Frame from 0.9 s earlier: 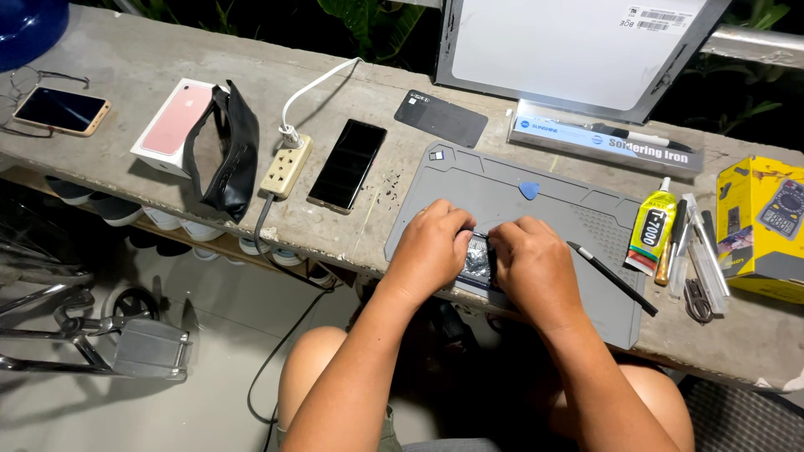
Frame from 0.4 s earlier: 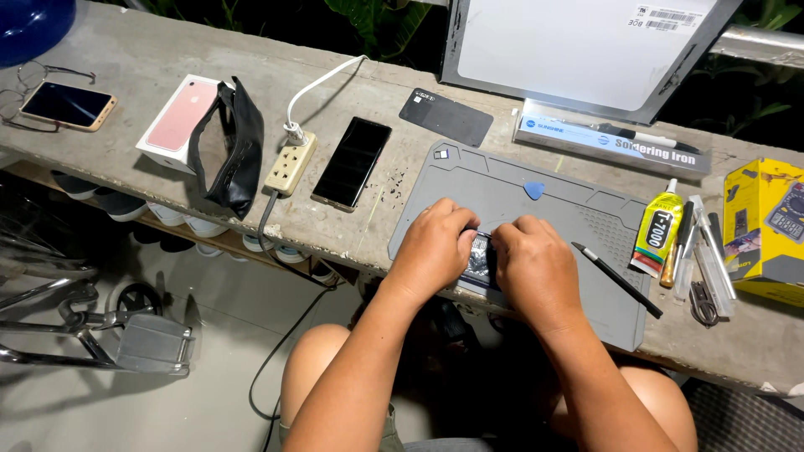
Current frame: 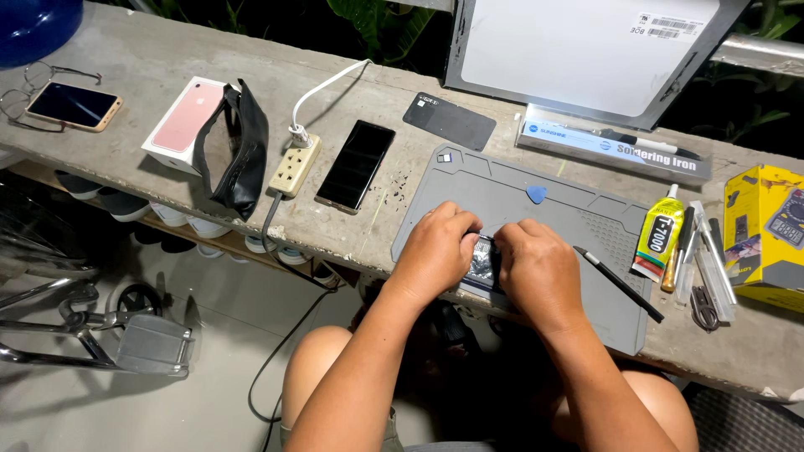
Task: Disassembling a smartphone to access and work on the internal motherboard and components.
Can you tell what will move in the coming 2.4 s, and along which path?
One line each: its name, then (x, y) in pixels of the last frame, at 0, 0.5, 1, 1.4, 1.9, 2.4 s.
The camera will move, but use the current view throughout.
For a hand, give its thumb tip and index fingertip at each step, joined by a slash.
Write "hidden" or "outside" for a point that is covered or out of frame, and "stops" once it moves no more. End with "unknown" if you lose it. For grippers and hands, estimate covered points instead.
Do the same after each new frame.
left hand: (472, 238)/(476, 233) (473, 238)/(478, 233) (485, 230)/(482, 243) stops

